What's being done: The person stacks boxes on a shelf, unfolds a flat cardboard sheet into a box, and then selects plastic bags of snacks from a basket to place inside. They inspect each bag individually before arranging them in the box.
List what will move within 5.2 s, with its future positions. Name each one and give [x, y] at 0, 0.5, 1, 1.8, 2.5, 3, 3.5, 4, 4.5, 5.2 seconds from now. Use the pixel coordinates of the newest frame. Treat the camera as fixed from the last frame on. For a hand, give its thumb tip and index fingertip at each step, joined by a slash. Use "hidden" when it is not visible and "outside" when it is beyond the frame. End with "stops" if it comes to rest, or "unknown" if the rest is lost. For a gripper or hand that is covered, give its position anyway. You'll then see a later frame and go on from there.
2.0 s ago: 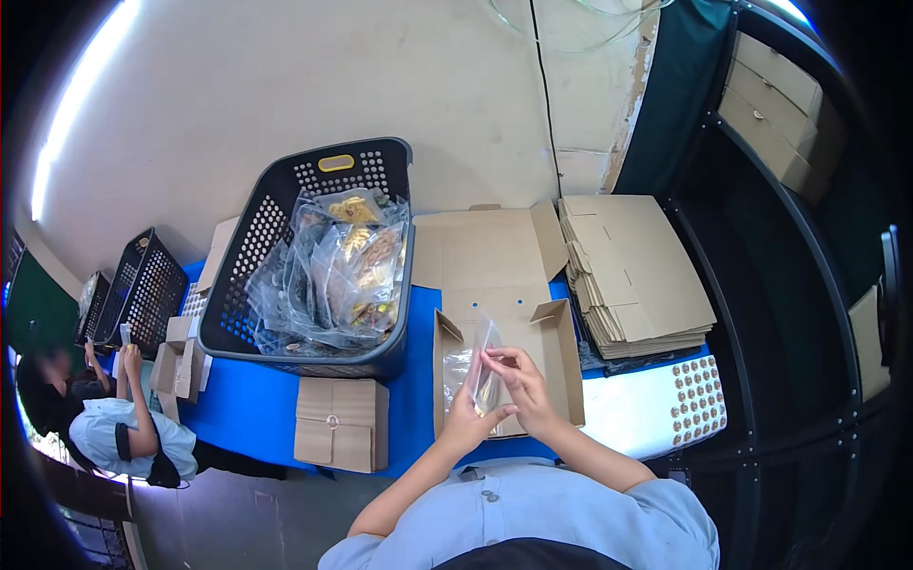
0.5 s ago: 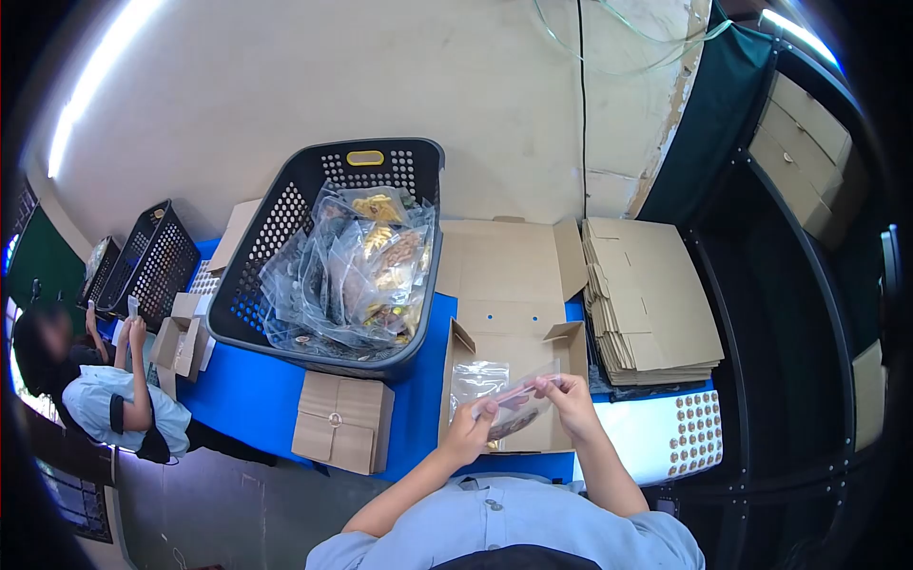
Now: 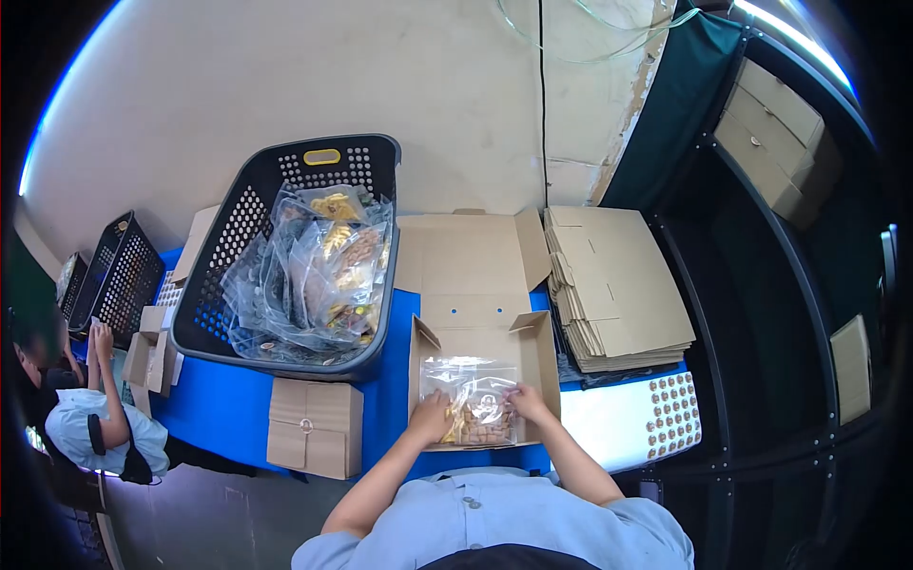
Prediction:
clear bag of dark spiral snacks: hidden hidden hidden [317, 286] [456, 361] [472, 373] [475, 383] [474, 400] [483, 404] [452, 407]
left hand: [454, 409]/[447, 390] [445, 402]/[458, 383] [314, 351]/[325, 338] [289, 279]/[295, 277] [433, 365]/[441, 369] [476, 383]/[474, 377] [479, 396]/[472, 385] [475, 400]/[467, 393] [420, 379]/[427, 355] [449, 411]/[452, 392]
right hand: [505, 391]/[506, 388] [503, 376]/[522, 361] [367, 277]/[346, 233] [427, 269]/[429, 216] [475, 336]/[443, 327] [482, 375]/[485, 364] [481, 381]/[481, 370] [493, 384]/[488, 385] [535, 362]/[503, 366] [465, 382]/[472, 368]

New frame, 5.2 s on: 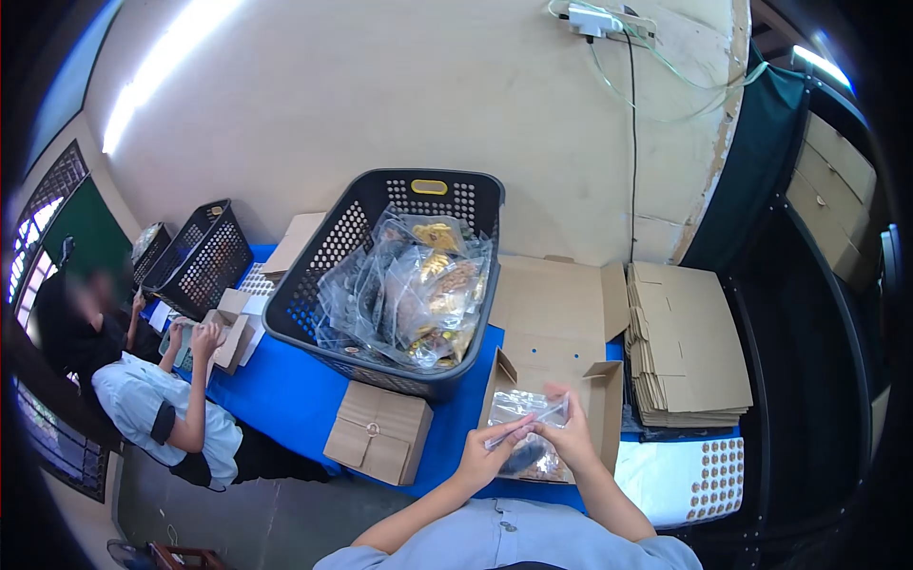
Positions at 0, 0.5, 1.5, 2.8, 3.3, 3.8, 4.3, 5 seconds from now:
clear bag of dark spiral snacks: [525, 430] [519, 419] [528, 436] [525, 429] [537, 415] [508, 427] [498, 419] [521, 427]
left hand: [522, 433]/[528, 417] [510, 445]/[508, 407] [512, 433]/[517, 429] [496, 432]/[498, 405] [528, 450]/[535, 428] [487, 425]/[485, 420] [503, 437]/[506, 414] [517, 444]/[514, 431]
right hand: [541, 410]/[549, 398] [541, 425]/[527, 410] [545, 427]/[537, 428] [569, 422]/[544, 413] [530, 433]/[548, 402] [552, 411]/[540, 414] [503, 438]/[504, 407] [564, 409]/[555, 398]

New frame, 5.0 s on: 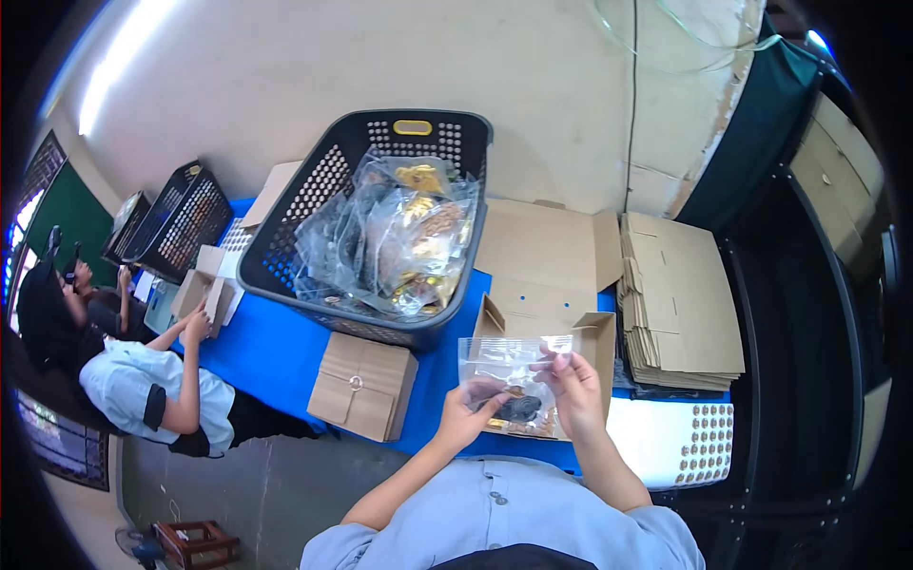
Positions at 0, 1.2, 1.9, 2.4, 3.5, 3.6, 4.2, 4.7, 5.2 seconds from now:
clear bag of dark spiral snacks: [509, 382] [520, 380] [517, 387] [509, 384] [520, 390] [526, 393] [523, 387] [550, 357] [530, 389]
left hand: [505, 400]/[502, 385] [518, 394]/[515, 384] [513, 413]/[508, 402] [504, 399]/[500, 396] [482, 381]/[498, 374] [472, 366]/[482, 350] [515, 393]/[517, 377] [529, 419]/[519, 365] [519, 396]/[525, 392]
right hand: [556, 364]/[546, 351] [530, 384]/[525, 384] [515, 395]/[515, 393] [514, 393]/[512, 388] [555, 382]/[538, 382] [570, 372]/[548, 372] [537, 383]/[543, 374] [542, 392]/[538, 369] [526, 384]/[569, 345]

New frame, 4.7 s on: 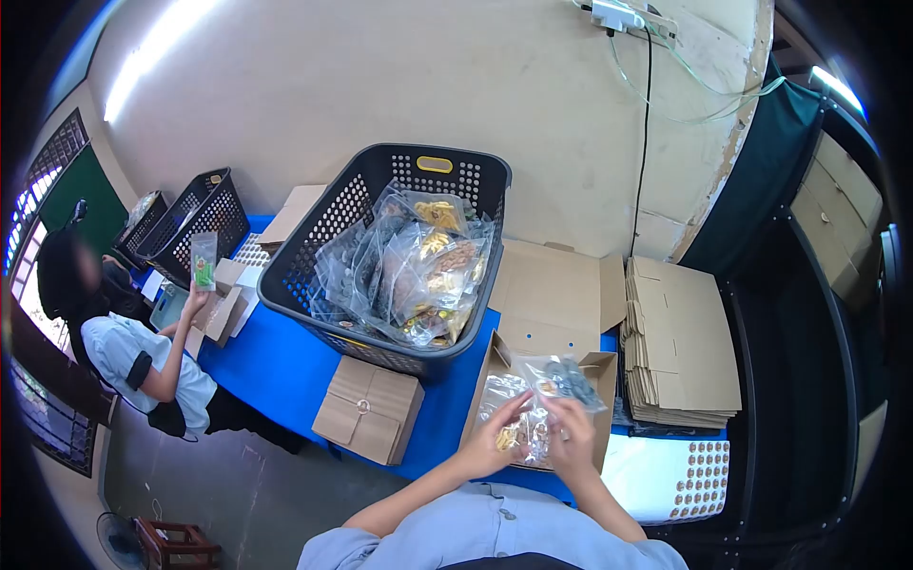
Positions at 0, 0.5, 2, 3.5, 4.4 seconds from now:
clear bag of dark spiral snacks: [556, 388] [535, 418] [557, 402] [516, 406] [525, 419]
left hand: [533, 445]/[526, 395] [525, 424]/[530, 421] [487, 403]/[522, 409] [525, 429]/[526, 416] [525, 428]/[523, 422]
right hand: [547, 420]/[544, 398] [532, 412]/[574, 378] [597, 399]/[594, 415] [534, 452]/[537, 418] [534, 430]/[531, 425]

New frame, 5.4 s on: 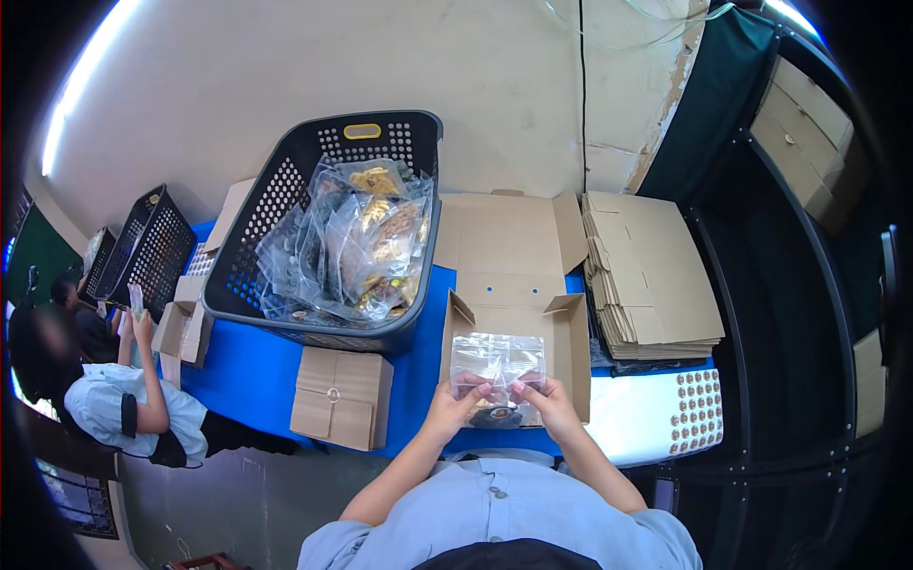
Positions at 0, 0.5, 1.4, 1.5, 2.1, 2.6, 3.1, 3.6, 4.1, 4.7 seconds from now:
clear bag of dark spiral snacks: [498, 380] [496, 377] [536, 382] [531, 374] [498, 368] [537, 371] [533, 342] stops
bunch of clear bags of mixed snacks: [377, 232] [377, 232] [377, 232] [377, 232] [377, 232] [377, 232] [377, 232] [377, 232] [377, 220] [384, 213]
left hand: [482, 385]/[490, 381] [506, 416]/[496, 366] [459, 368]/[453, 346] [505, 411]/[495, 366] [491, 376]/[483, 346] [513, 412]/[517, 392] [497, 392]/[510, 379] [350, 220]/[346, 214] [341, 282]/[347, 279] [373, 266]/[362, 262]
right hand: [519, 384]/[513, 388] [499, 403]/[493, 377] [585, 357]/[567, 363] [569, 362]/[549, 363] [520, 381]/[544, 339] [524, 402]/[526, 377] [515, 353]/[517, 319] [388, 288]/[390, 280] [378, 274]/[382, 274] [389, 274]/[385, 275]

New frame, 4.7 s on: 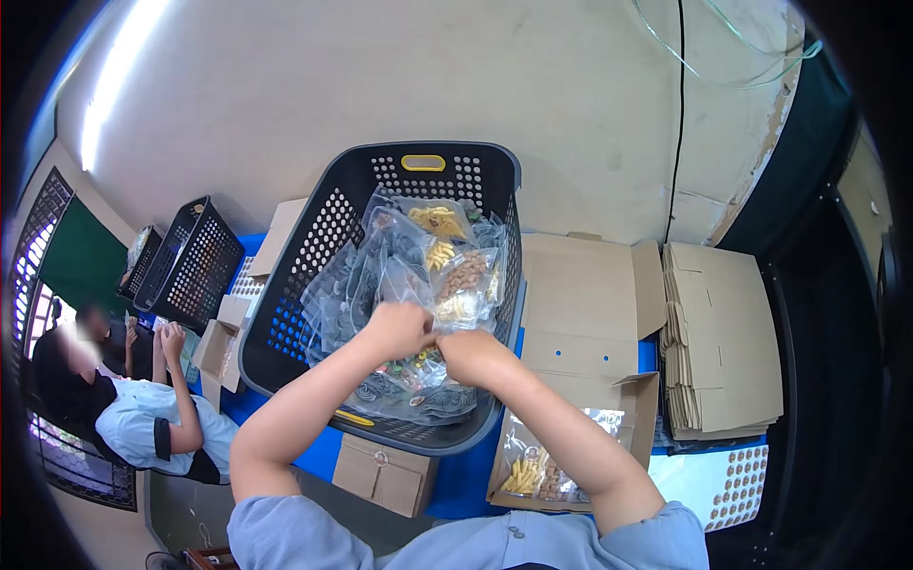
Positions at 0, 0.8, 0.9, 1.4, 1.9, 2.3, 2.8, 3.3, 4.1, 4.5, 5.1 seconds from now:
clear bag of multicolored candies: [417, 368] [409, 379] [408, 381] [390, 371] [406, 385] [392, 383] [395, 376] [395, 376] [404, 387] [409, 380] [405, 393]
clear bag of dark spiral snacks: hidden hidden hidden hidden hidden hidden [388, 332] [369, 347] [376, 364] [368, 350] [367, 357]
left hand: [433, 344]/[421, 335] [384, 421]/[382, 401] [380, 419]/[386, 394] [383, 333]/[391, 324] [386, 420]/[413, 397] [376, 410]/[408, 389] [374, 364]/[379, 343] [346, 395]/[383, 373] [367, 415]/[391, 381] [378, 414]/[390, 370] [347, 398]/[360, 388]
right hand: [452, 361]/[448, 357] [448, 352]/[437, 344] [447, 352]/[436, 344] [437, 348]/[436, 345] [429, 346]/[435, 347] [426, 348]/[432, 347] [425, 350]/[428, 346] [425, 346]/[430, 344] [423, 352]/[429, 343] [415, 354]/[427, 349] [417, 349]/[424, 339]

